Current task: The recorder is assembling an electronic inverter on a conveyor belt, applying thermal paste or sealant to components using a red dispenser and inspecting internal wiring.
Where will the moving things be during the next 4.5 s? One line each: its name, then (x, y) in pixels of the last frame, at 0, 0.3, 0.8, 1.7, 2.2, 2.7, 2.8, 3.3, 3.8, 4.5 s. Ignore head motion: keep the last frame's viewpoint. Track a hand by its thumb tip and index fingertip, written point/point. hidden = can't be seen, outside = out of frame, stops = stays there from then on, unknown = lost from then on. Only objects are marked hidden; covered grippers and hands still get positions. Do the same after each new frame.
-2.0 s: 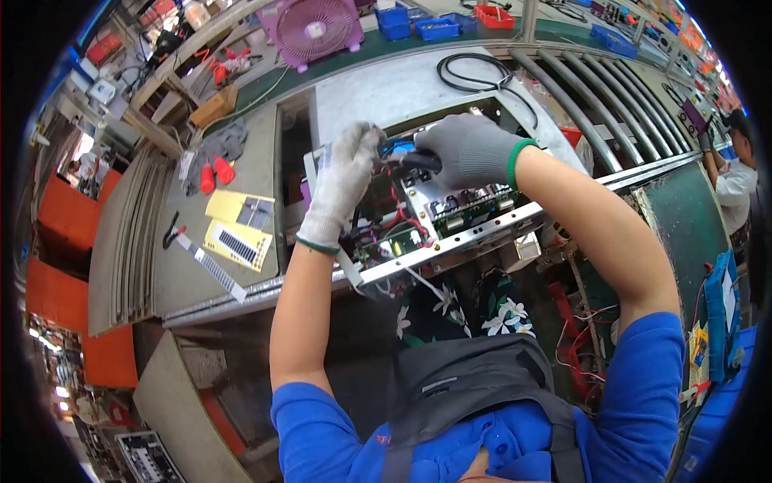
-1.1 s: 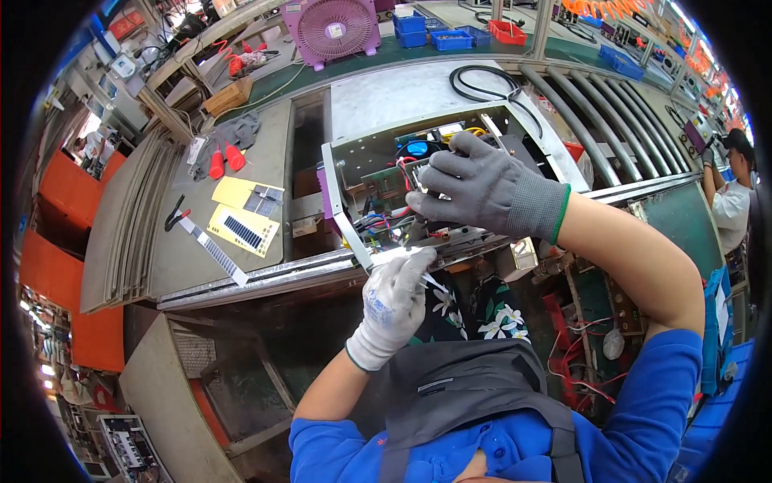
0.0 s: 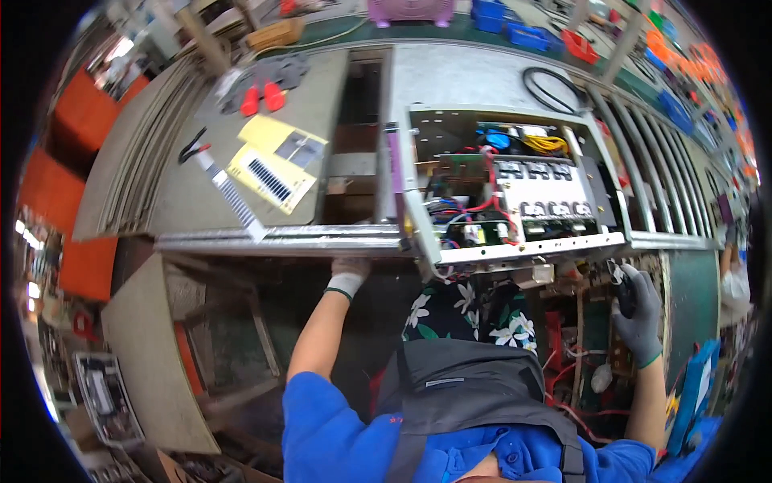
open-frame inverter with purple front: (507, 191) (507, 191) (507, 191) (460, 136) (462, 130) (529, 184) (538, 178) (526, 177) (525, 186) (538, 192)
dark-handled cutting pliers: (622, 287) (649, 359) hidden hidden hidden hidden hidden hidden hidden hidden
left hand: (363, 253)/(361, 244) (369, 283)/(362, 261) (405, 254)/(357, 204) (305, 102)/(319, 96) (291, 91)/(304, 72) (546, 120)/(553, 87) (560, 125)/(561, 91) (584, 165)/(591, 123) (592, 168)/(590, 118) (584, 166)/(590, 121)
right hand: (623, 298)/(625, 266) (644, 376)/(660, 358) (585, 218)/(588, 188) (592, 180)/(586, 160) (542, 227)/(544, 209) (561, 276)/(562, 259) (563, 276)/(559, 259) (537, 276)/(539, 270) (542, 267)/(550, 261) (541, 295)/(546, 292)

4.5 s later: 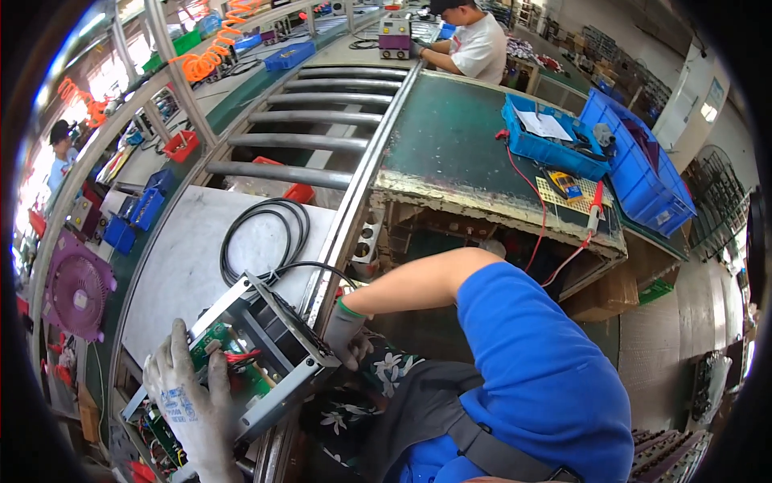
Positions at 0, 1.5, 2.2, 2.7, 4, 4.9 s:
open-frame inverter with purple front: (241, 374) (237, 313) (256, 321) (263, 385) (269, 407) (275, 410)
coiled black power cord: (265, 242) (265, 242) (265, 242) (277, 245) (242, 235) (242, 235)
left hand: (211, 358)/(174, 326) (221, 236)/(200, 244) (251, 266)/(224, 277) (242, 370)/(209, 367) (268, 427)/(222, 427) (295, 443)/(240, 445)
right hand: (353, 369)/(353, 361) (352, 305)/(351, 294) (365, 331)/(364, 321) (298, 274)/(276, 263) (334, 335)/(330, 326) (342, 345)/(343, 338)

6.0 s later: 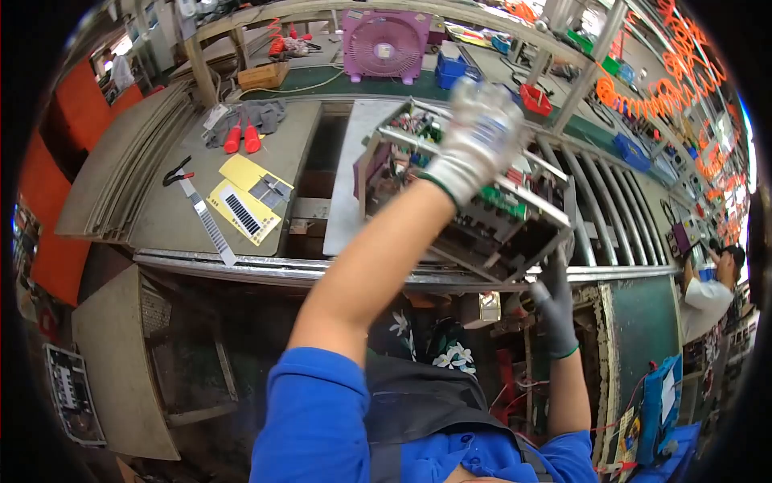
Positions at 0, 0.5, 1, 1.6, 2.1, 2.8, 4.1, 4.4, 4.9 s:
open-frame inverter with purple front: (470, 193) (468, 190) (457, 186) (457, 186) (457, 186) (457, 186) (460, 181) (465, 185) (465, 185)
metal tweezers: (273, 188) (273, 188) (273, 188) (242, 179) (226, 203) hidden hidden hidden (242, 240)
long white barcode label strip: (210, 223) (210, 223) (210, 223) (198, 203) (198, 204) (197, 201) (207, 220) stops
left hand: (505, 126)/(492, 113) (400, 127)/(404, 114) (240, 234)/(228, 217) (235, 232)/(227, 217) (236, 232)/(226, 217) (236, 235)/(223, 219) (426, 113)/(430, 114) (305, 159)/(300, 139) (241, 249)/(221, 219)
right hand: (536, 286)/(555, 246) (564, 185)/(562, 173) (471, 215)/(467, 187) (251, 185)/(253, 179) (236, 204)/(237, 200) (225, 206)/(226, 205) (469, 111)/(468, 100) (479, 90)/(480, 77) (249, 240)/(254, 240)

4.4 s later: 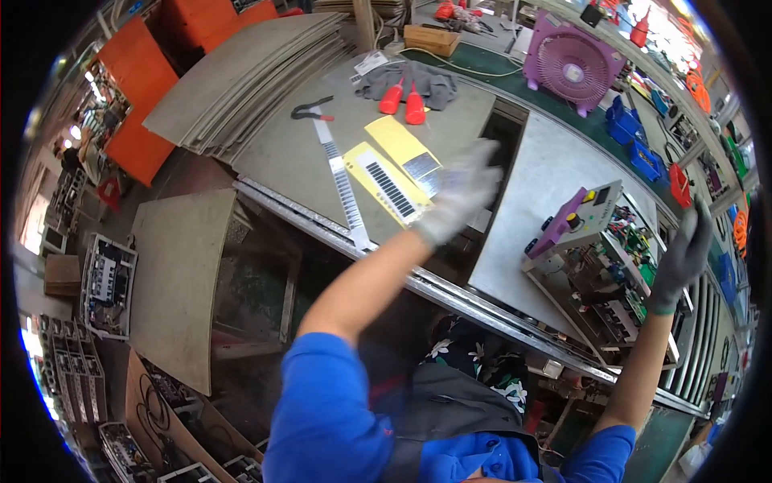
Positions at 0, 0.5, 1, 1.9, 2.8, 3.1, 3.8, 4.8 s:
open-frame inverter with purple front: (603, 266) (603, 266) (603, 266) (603, 266) (603, 266) (603, 266) (603, 266) (623, 273)
metal tweezers: hidden (377, 222) (381, 219) (467, 112) (587, 42) hidden hidden (662, 308)
long white barcode label strip: (343, 185) (343, 177) (343, 173) (344, 178) (345, 177) (343, 175) (343, 168) (343, 168)
small white barcode label: hidden hidden hidden (459, 104) (583, 39) (576, 40) hidden (665, 300)
left hand: (486, 172)/(486, 145) (368, 225)/(354, 182) (373, 228)/(361, 185) (363, 227)/(349, 182) (359, 222)/(341, 183) (359, 221)/(341, 183) (413, 204)/(394, 167) (688, 301)/(687, 286)
right hand: (683, 216)/(688, 201) (386, 225)/(388, 224) (390, 227)/(394, 226) (471, 118)/(475, 116) (591, 48)/(592, 49) (584, 47)/(587, 49) (699, 375)/(696, 367) (659, 315)/(652, 309)

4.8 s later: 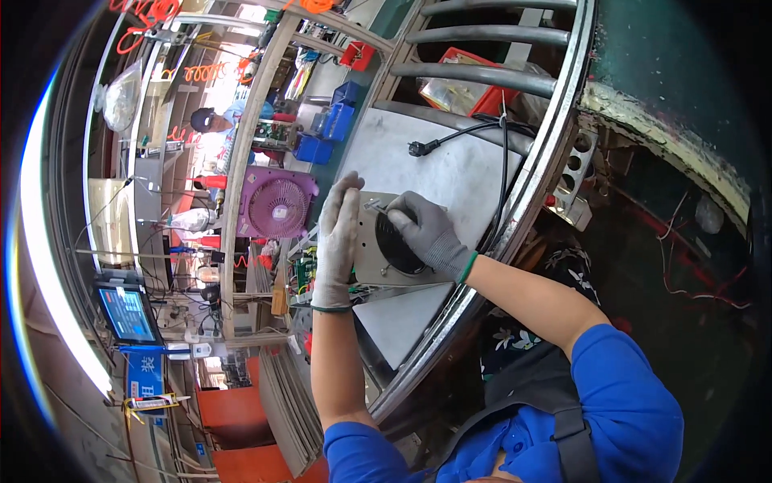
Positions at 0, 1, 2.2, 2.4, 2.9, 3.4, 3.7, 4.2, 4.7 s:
open-frame inverter with purple front: (380, 242) (372, 246) (372, 246) (372, 246) (372, 246) (360, 242) (374, 251) (375, 263) (378, 258)
metal tweezers: (381, 210) (462, 319) hidden hidden hidden hidden hidden (361, 245) (359, 239)
left hand: (348, 191)/(350, 174) (344, 333)/(319, 330) (372, 375)/(361, 373) (374, 375)/(362, 373) (364, 385)/(352, 382) (398, 243)/(363, 237) (379, 266)/(370, 277) (366, 277)/(365, 291) (348, 260)/(360, 268)
right hand: (391, 213)/(395, 212) (466, 323)/(463, 317) (356, 370)/(359, 365) (358, 367)/(361, 362) (369, 377)/(368, 372) (488, 260)/(480, 253) (403, 237)/(400, 229) (373, 241)/(370, 231) (374, 234)/(373, 222)

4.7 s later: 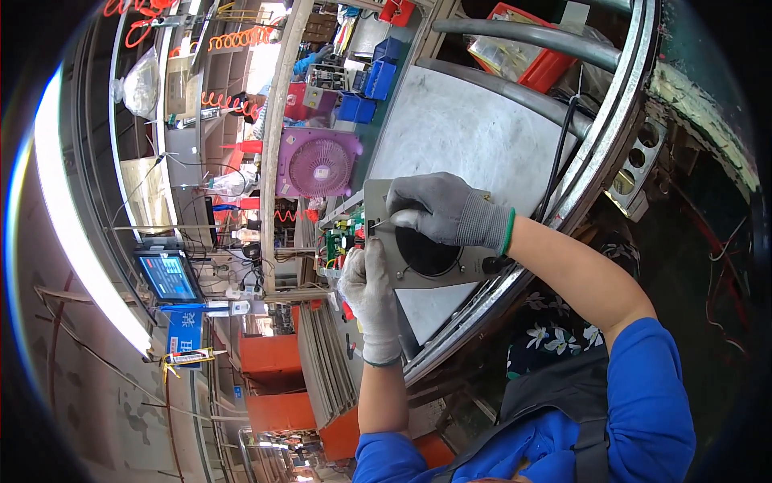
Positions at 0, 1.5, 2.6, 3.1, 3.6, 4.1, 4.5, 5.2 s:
open-frame inverter with purple front: (410, 235) (406, 217) (406, 217) (406, 217) (406, 217) (397, 214) (415, 231) (396, 251)
metal tweezers: (381, 225) (423, 335) (386, 318) hidden hidden hidden hidden hidden
yellow sheet with silver labels: (373, 321) (373, 321) (372, 330) (372, 335) (357, 326) (357, 326) (357, 326) hidden
small black label: (372, 228) hidden hidden hidden hidden hidden (359, 262) (359, 262)
silver rating label: hidden hidden (397, 324) (394, 334) (354, 343) (541, 259) (521, 274) (478, 258)
left hand: (370, 245)/(383, 253) (400, 329)/(384, 321) (388, 322)/(386, 321) (364, 341)/(369, 341) (370, 354)/(356, 355) (420, 248)/(382, 232) (373, 262)/(372, 281) (481, 302)/(424, 301)
right hand: (397, 220)/(397, 206) (428, 339)/(428, 332) (389, 317)/(389, 311) (389, 327)/(389, 319) (360, 345)/(368, 347) (559, 254)/(558, 239) (539, 256)/(531, 241) (481, 240)/(465, 231)

